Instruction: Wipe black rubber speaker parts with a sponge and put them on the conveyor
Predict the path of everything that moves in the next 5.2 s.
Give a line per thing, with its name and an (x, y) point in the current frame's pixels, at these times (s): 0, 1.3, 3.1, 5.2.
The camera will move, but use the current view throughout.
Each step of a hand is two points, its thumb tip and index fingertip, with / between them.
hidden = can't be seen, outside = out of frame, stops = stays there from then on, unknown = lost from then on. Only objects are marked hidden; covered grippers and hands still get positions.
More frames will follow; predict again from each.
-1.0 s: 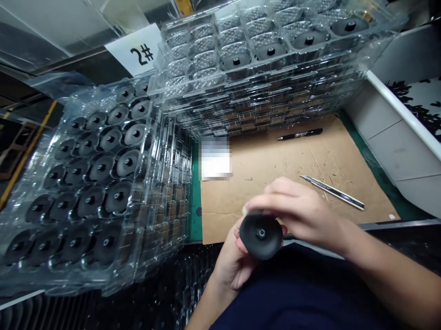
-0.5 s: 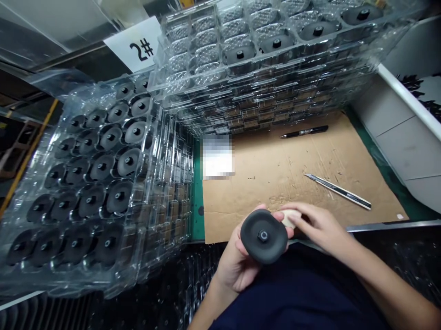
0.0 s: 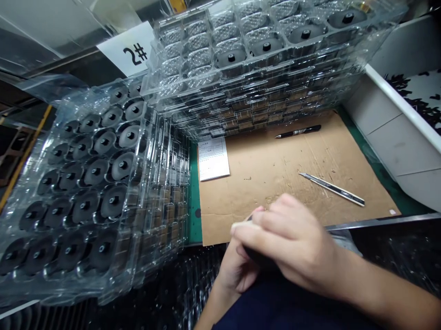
black rubber speaker part: (258, 249) (258, 221) hidden hidden
cream wedge sponge: (238, 225) (275, 185) stops
left hand: (247, 240)/(262, 210) (270, 241)/(237, 209) outside (244, 210)/(245, 201)
right hand: (262, 231)/(242, 227) (283, 205)/(274, 193) (260, 258)/(259, 246) unknown

